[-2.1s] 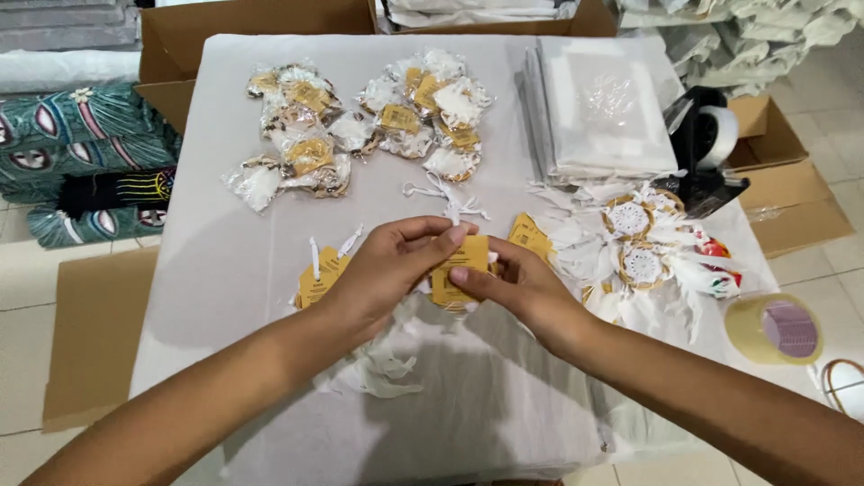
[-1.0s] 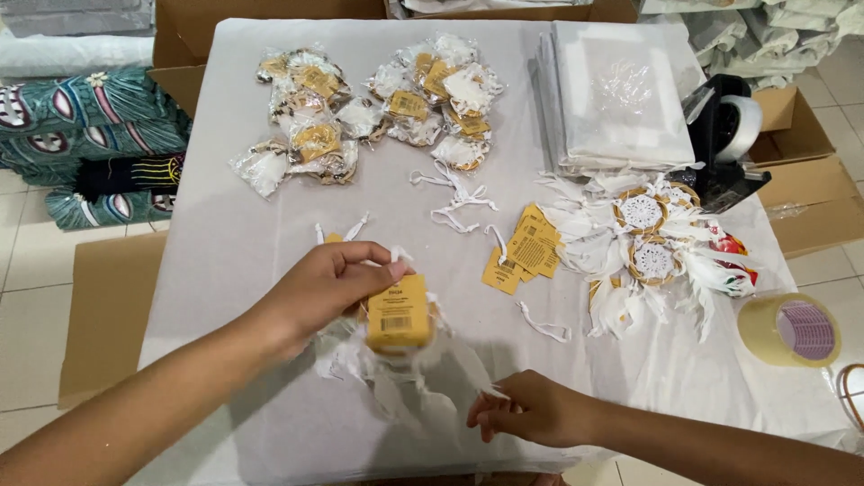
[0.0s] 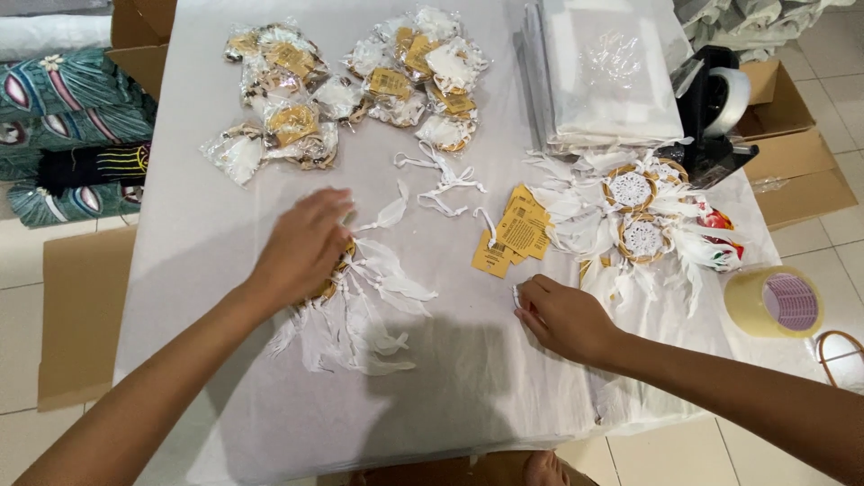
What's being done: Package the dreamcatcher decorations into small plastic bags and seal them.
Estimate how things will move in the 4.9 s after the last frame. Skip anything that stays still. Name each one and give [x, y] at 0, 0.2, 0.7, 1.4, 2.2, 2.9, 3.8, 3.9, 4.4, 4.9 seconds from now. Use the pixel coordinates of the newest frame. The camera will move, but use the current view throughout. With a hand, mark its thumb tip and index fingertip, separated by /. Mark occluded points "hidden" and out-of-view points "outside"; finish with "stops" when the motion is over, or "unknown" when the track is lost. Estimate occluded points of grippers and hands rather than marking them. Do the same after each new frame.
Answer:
white feather dreamcatcher with yellow tag: [331, 257] [333, 258] [314, 257] [293, 245] [284, 249] stops
bunch of tagged feather dreamcatchers: [319, 289] [317, 290] [292, 288] [265, 277] hidden hidden [251, 273] stops
white crochet dreamcatcher with feathers: [629, 188] [629, 188] [629, 188] [629, 188] [629, 188] [622, 187] [511, 267] [503, 286] [510, 284] [494, 309]
white string loop: [517, 297] [518, 298] [519, 293] [557, 247] hidden hidden hidden hidden hidden hidden
left hand: [346, 229]/[356, 209] [363, 259]/[370, 227] [350, 268]/[364, 234] [299, 246]/[311, 203] [317, 225]/[334, 202] [308, 225]/[326, 207] [423, 263]/[439, 229] [460, 284]/[473, 236] [467, 274]/[475, 275] [489, 317]/[487, 266]
right hand: [524, 313]/[527, 312] [526, 315]/[529, 312] [526, 306]/[528, 304] [561, 254]/[575, 255] [518, 242]/[527, 215] [632, 190]/[642, 207] [563, 255]/[531, 250] [543, 280]/[516, 270] [544, 272]/[538, 241] [515, 300]/[505, 275]

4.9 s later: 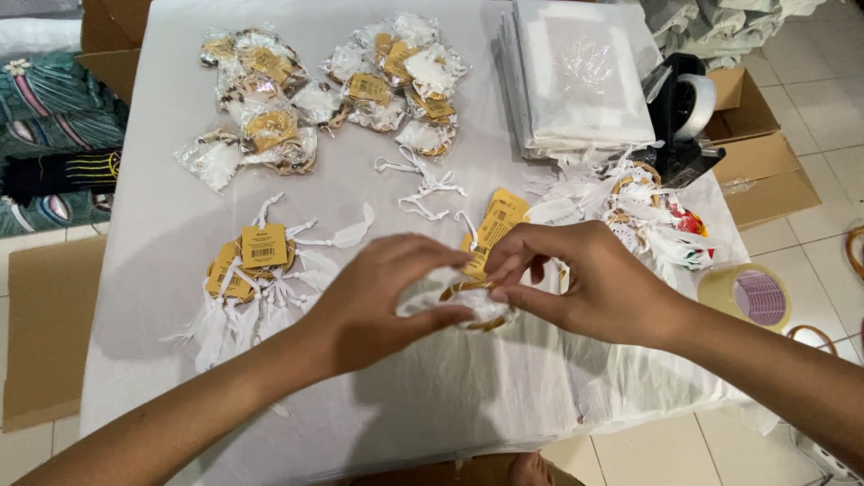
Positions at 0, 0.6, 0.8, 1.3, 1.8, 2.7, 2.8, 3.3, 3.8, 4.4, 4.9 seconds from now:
white crochet dreamcatcher with feathers: [477, 304] [429, 298] [443, 339] [434, 321] [427, 304] [421, 295] stops
yellow barcode tag: [501, 223] [504, 229] [502, 229] [500, 226] [519, 226] [419, 264] [415, 265] [420, 269] [420, 265] [427, 266] [432, 258]
white string loop: [468, 227] [468, 227] [468, 227] [468, 227] [468, 227] [472, 220] [471, 221] [469, 231] [460, 231] [441, 239] [430, 266]
left hand: [473, 313]/[470, 265] [416, 294]/[422, 285] [437, 323]/[439, 326] [419, 308]/[424, 296] [416, 296]/[422, 283] [404, 267]/[406, 251] [404, 268]/[396, 233] [406, 272]/[414, 259] [403, 267]/[411, 253] [420, 255]/[420, 252] [430, 245]/[429, 245]
right hand: [498, 297]/[488, 273] [527, 242]/[523, 228] [515, 249]/[511, 231] [493, 246]/[498, 219] [519, 203]/[517, 200] [487, 236]/[474, 223] [488, 243]/[470, 234] [478, 242]/[466, 231] [479, 244]/[473, 237] [459, 247]/[457, 236] [441, 276]/[446, 265]

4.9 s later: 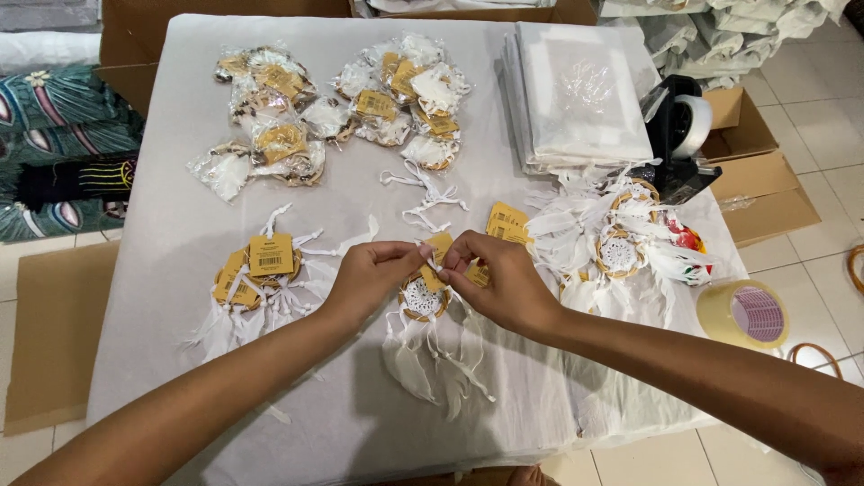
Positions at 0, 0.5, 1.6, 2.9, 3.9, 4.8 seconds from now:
yellow barcode tag: [435, 261] [431, 245] [447, 228] [428, 226] [431, 235] [448, 249]
white string loop: [433, 265] [424, 261] [445, 247] [438, 249] [436, 255] [450, 247]
left hand: [433, 249]/[432, 249] [420, 231]/[416, 231] [445, 231]/[441, 229] [417, 224]/[414, 209] [422, 234]/[419, 212] [429, 244]/[433, 210]
right hand: [443, 279]/[448, 268] [445, 297]/[450, 290] [451, 259]/[452, 251] [461, 269]/[451, 285] [447, 263]/[432, 276] [473, 256]/[456, 250]

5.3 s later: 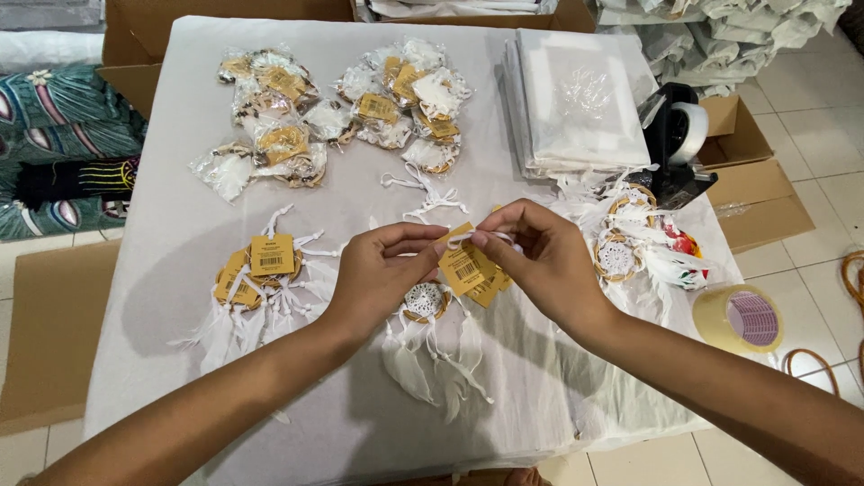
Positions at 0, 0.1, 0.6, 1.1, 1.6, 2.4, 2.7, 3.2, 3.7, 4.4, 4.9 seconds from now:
yellow barcode tag: [463, 263] [466, 262] [466, 265] [469, 272] [462, 293] [476, 284] [479, 282] [480, 278] [479, 289] [473, 287] [481, 277]
white string loop: [467, 238] [467, 234] [463, 246] [458, 254] hidden hidden hidden hidden hidden [464, 264] [472, 257]
left hand: [447, 249]/[447, 230] [448, 249]/[448, 232] [450, 250]/[449, 224] [458, 266]/[464, 235] [455, 275]/[459, 259] [466, 269]/[471, 243] [469, 267]/[471, 244] [456, 258]/[470, 240] [465, 272]/[466, 253] [443, 262]/[458, 249] [443, 251]/[452, 233]
right hand: [473, 242]/[477, 228] [477, 239]/[485, 227] [477, 253]/[465, 243] [474, 259]/[467, 256] [473, 264]/[466, 260] [484, 260]/[477, 259] [489, 254]/[476, 256] [486, 257]/[481, 253] [480, 268]/[476, 260] [477, 278]/[471, 264] [503, 248]/[478, 249]

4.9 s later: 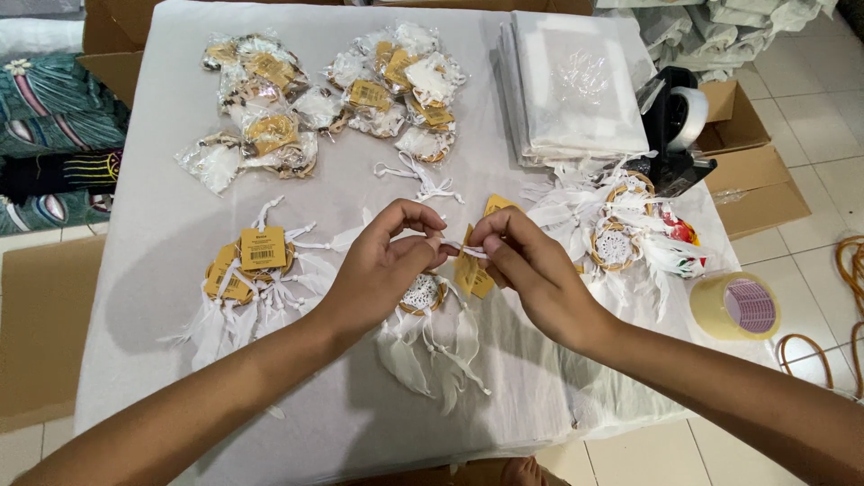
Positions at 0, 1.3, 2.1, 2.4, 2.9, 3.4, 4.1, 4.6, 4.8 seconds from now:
white crochet dreamcatcher with feathers: [420, 290] [421, 289] [465, 283] [464, 284] [464, 286] [461, 286] [452, 291] stops
yellow barcode tag: [473, 269] [479, 277] [493, 273] hidden hidden hidden hidden [471, 292] [468, 291]
white string loop: [463, 248] [468, 258] hidden hidden hidden hidden hidden [462, 273] [459, 275]
left hand: [433, 243]/[442, 225] [421, 305]/[420, 261] [464, 288]/[458, 261] [462, 285]/[457, 261] [466, 289]/[458, 262] [455, 280]/[459, 262] [450, 276]/[450, 269] [452, 282]/[445, 274] [444, 281]/[437, 274]
right hand: [495, 239]/[469, 241] [480, 258]/[480, 256] [477, 262]/[480, 260] [476, 263]/[481, 265] [474, 275]/[483, 273] [472, 272]/[467, 268] [480, 285]/[457, 275] [487, 275]/[460, 263] [480, 278]/[456, 262]

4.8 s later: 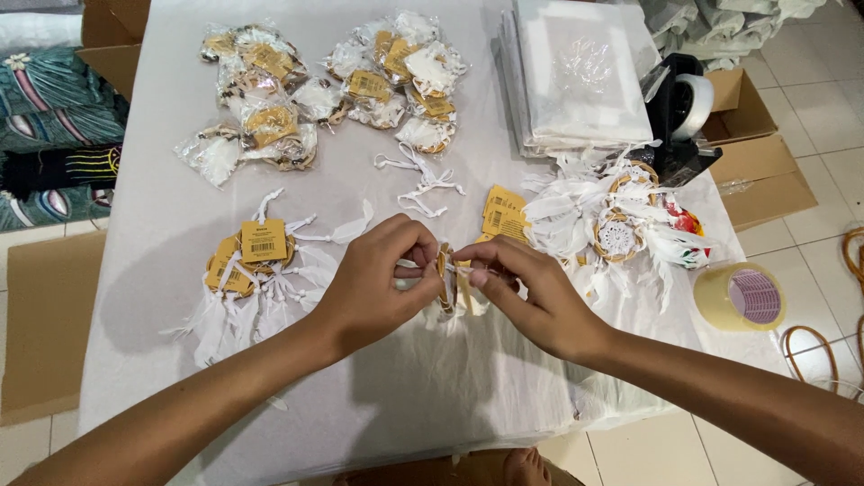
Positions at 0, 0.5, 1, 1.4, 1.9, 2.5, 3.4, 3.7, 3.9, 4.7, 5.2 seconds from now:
white crochet dreamcatcher with feathers: [447, 281] [441, 287] [444, 287] [450, 283] [454, 283] [443, 284] [426, 277] [434, 269] [450, 265] [441, 289] [446, 290]
yellow barcode tag: [466, 283] [446, 286] [452, 293] [457, 284] [459, 283] [448, 288] [424, 280] [431, 277] [453, 265] [442, 299] [448, 293]
white string loop: [456, 267] [465, 279] [464, 279] [469, 268] [462, 272] [458, 267] [457, 265] [463, 252] [467, 247] [457, 260] [459, 260]
left hand: [441, 274]/[435, 266] [433, 263]/[428, 257] [433, 256]/[435, 251] [439, 270]/[452, 251] [445, 285]/[453, 263] [435, 271]/[433, 265] [444, 244]/[436, 251] [447, 250]/[455, 236] [426, 249]/[455, 241] [450, 272]/[458, 247] [453, 278]/[456, 250]
right hand: [478, 270]/[454, 253] [465, 280]/[459, 266] [466, 279]/[462, 266] [472, 271]/[466, 259] [473, 272]/[465, 258] [469, 272]/[458, 259] [460, 278]/[457, 262] [465, 266]/[463, 244] [472, 261]/[470, 237] [465, 272]/[474, 252] [466, 266]/[469, 249]

